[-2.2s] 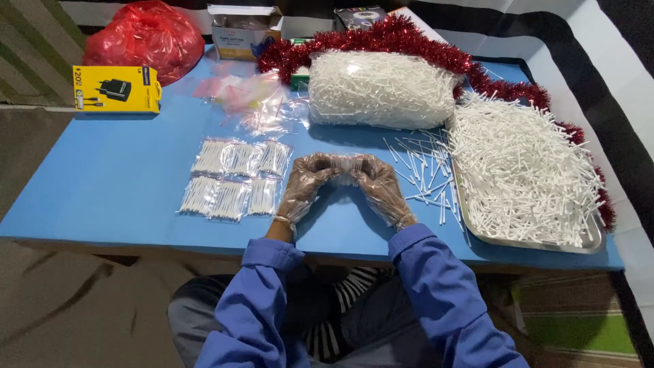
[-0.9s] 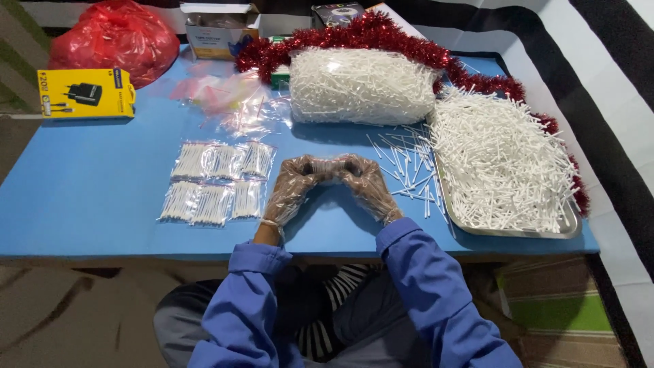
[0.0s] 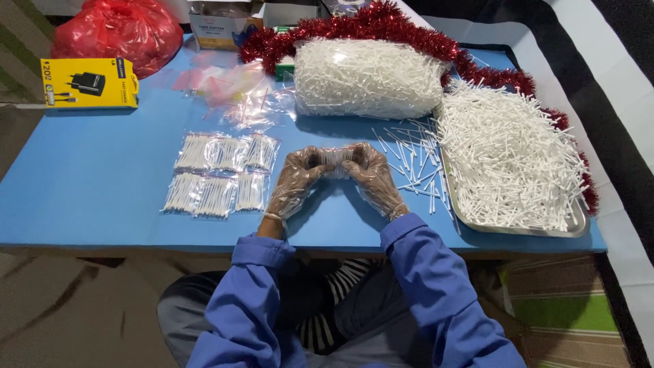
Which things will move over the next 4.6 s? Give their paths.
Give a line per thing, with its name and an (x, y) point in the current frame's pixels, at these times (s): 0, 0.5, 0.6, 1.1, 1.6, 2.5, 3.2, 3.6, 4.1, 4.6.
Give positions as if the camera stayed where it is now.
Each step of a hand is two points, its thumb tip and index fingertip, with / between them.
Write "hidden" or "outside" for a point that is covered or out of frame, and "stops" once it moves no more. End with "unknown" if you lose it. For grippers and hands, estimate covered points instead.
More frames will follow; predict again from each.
small clear bag of cotton swabs: (336, 160) (337, 159) (336, 159) (334, 160) (334, 153) (239, 146) (236, 147) (239, 145) (242, 143) (233, 149)
left hand: (335, 167)/(330, 162) (335, 164)/(330, 162) (333, 164)/(329, 161) (325, 169)/(329, 161) (322, 163)/(321, 158) (211, 176)/(200, 171) (202, 141)/(201, 139) (236, 166)/(239, 160) (253, 159)/(251, 157) (326, 152)/(317, 156)
right hand: (341, 160)/(344, 154) (333, 165)/(333, 163) (335, 167)/(334, 161) (323, 178)/(323, 162) (325, 171)/(328, 168) (248, 162)/(251, 153) (244, 160)/(246, 149) (256, 153)/(250, 147) (252, 149)/(258, 144) (316, 144)/(328, 148)

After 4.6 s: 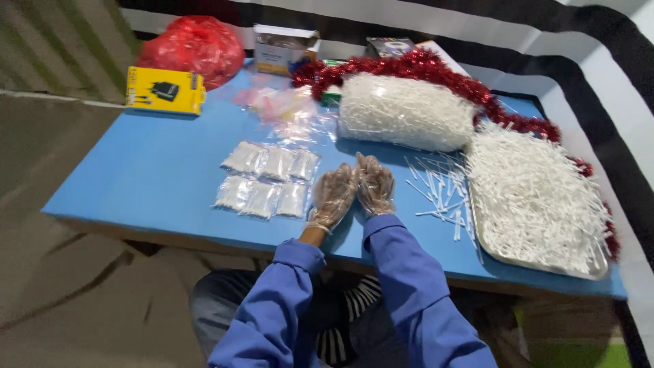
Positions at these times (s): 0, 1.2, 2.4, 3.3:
left hand: (360, 173)/(350, 176) (475, 184)/(473, 167) (493, 204)/(503, 175) (487, 205)/(500, 178)
right hand: (352, 165)/(360, 170) (519, 177)/(525, 177) (541, 184)/(533, 160) (541, 194)/(526, 170)

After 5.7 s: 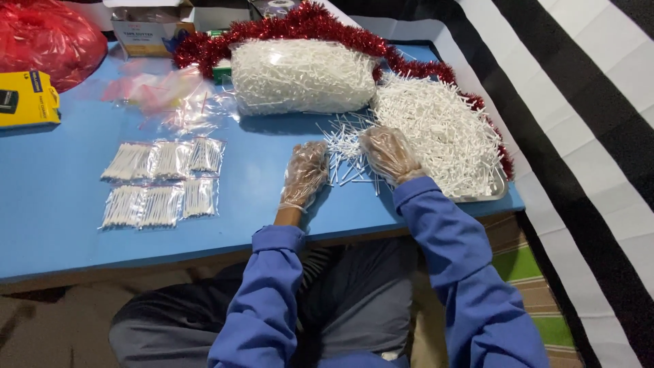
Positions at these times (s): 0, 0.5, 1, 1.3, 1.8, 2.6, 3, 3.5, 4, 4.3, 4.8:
small bunch of white cotton swabs: hidden hidden hidden hidden hidden hidden hidden (313, 144) (298, 150) stops
left hand: (327, 163)/(326, 149) (328, 161)/(328, 147) (340, 162)/(336, 146) (336, 153)/(331, 154) (327, 155)/(319, 161) (324, 161)/(321, 166) (319, 153)/(318, 156) (310, 138)/(311, 136) (300, 152)/(297, 150) (298, 150)/(295, 150) (297, 145)/(295, 146)
right hand: (377, 149)/(373, 152) (410, 130)/(418, 134) (430, 122)/(424, 116) (417, 104)/(416, 105) (348, 148)/(352, 151) (354, 151)/(353, 150) (354, 138)/(356, 151) (318, 141)/(317, 140) (297, 159)/(297, 156) (302, 148)/(302, 147) (314, 137)/(320, 136)

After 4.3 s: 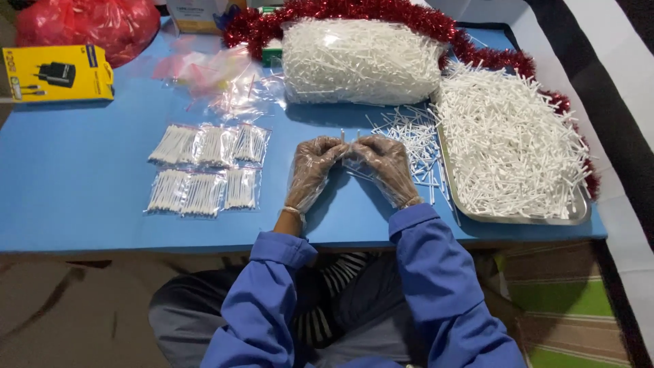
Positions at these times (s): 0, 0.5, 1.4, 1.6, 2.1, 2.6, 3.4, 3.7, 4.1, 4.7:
small bunch of white cotton swabs: (344, 147) (345, 148) (326, 133) (324, 132) (326, 133) (338, 135) (341, 136) stops
left hand: (348, 147)/(345, 146) (348, 143)/(346, 143) (325, 133)/(323, 127) (325, 131)/(322, 125) (329, 135)/(325, 127) (346, 141)/(341, 132) (342, 140)/(340, 137) stops
right hand: (353, 146)/(352, 144) (367, 135)/(374, 134) (345, 154)/(345, 146) (344, 153)/(344, 146) (345, 155)/(343, 156) (340, 153)/(340, 159) (384, 148)/(382, 148) (385, 151)/(386, 152) (392, 144)/(387, 141) (372, 141)/(373, 140)

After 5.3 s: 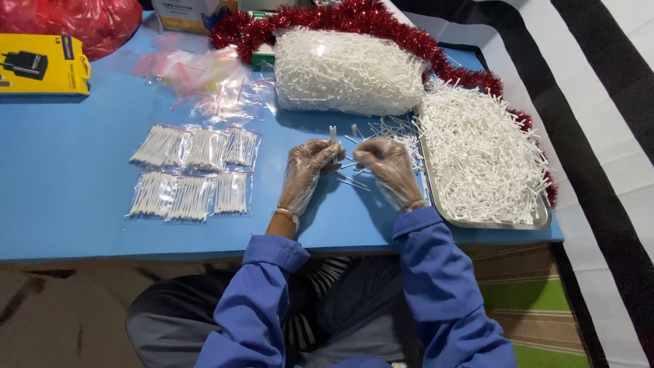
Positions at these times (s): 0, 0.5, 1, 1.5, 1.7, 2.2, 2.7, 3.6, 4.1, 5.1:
small bunch of white cotton swabs: (334, 144) (329, 139) (326, 140) (326, 141) (324, 140) (311, 136) (330, 142) stops
left hand: (337, 146)/(334, 146) (333, 144)/(328, 139) (327, 144)/(325, 142) (327, 138)/(326, 141) (326, 137)/(327, 140) (313, 133)/(313, 139) (332, 141)/(331, 141) (337, 144)/(334, 142) (332, 142)/(329, 139) (331, 141)/(329, 143)
right hand: (354, 155)/(354, 154) (360, 156)/(352, 155) (361, 149)/(357, 146) (366, 150)/(357, 146) (358, 142)/(356, 142) (336, 152)/(335, 151) (354, 135)/(349, 133) (357, 133)/(353, 131) (334, 152)/(333, 145) (329, 151)/(325, 147)

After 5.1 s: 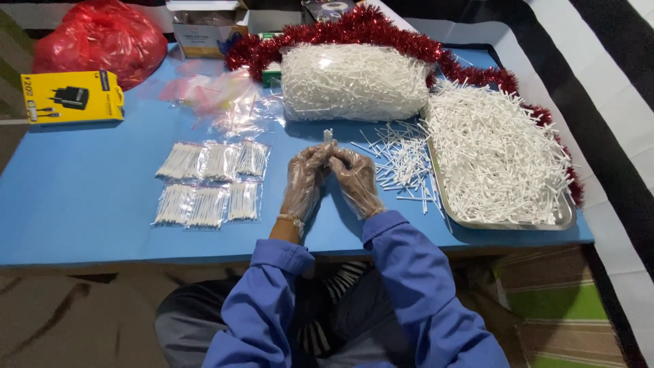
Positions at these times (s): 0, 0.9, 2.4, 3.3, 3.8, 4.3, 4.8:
small bunch of white cotton swabs: (328, 146) (302, 192) (300, 192) (299, 193) stops
left hand: (330, 148)/(329, 151) (296, 198)/(294, 199) (300, 212)/(296, 200) (297, 215)/(299, 207) (297, 217)/(299, 210) (304, 218)/(296, 206) (304, 214)/(293, 203)
right hand: (328, 158)/(326, 154) (308, 209)/(310, 198) (307, 189)/(303, 171) (309, 188)/(302, 177) (306, 196)/(302, 183) (310, 188)/(302, 177) (310, 187)/(301, 174)

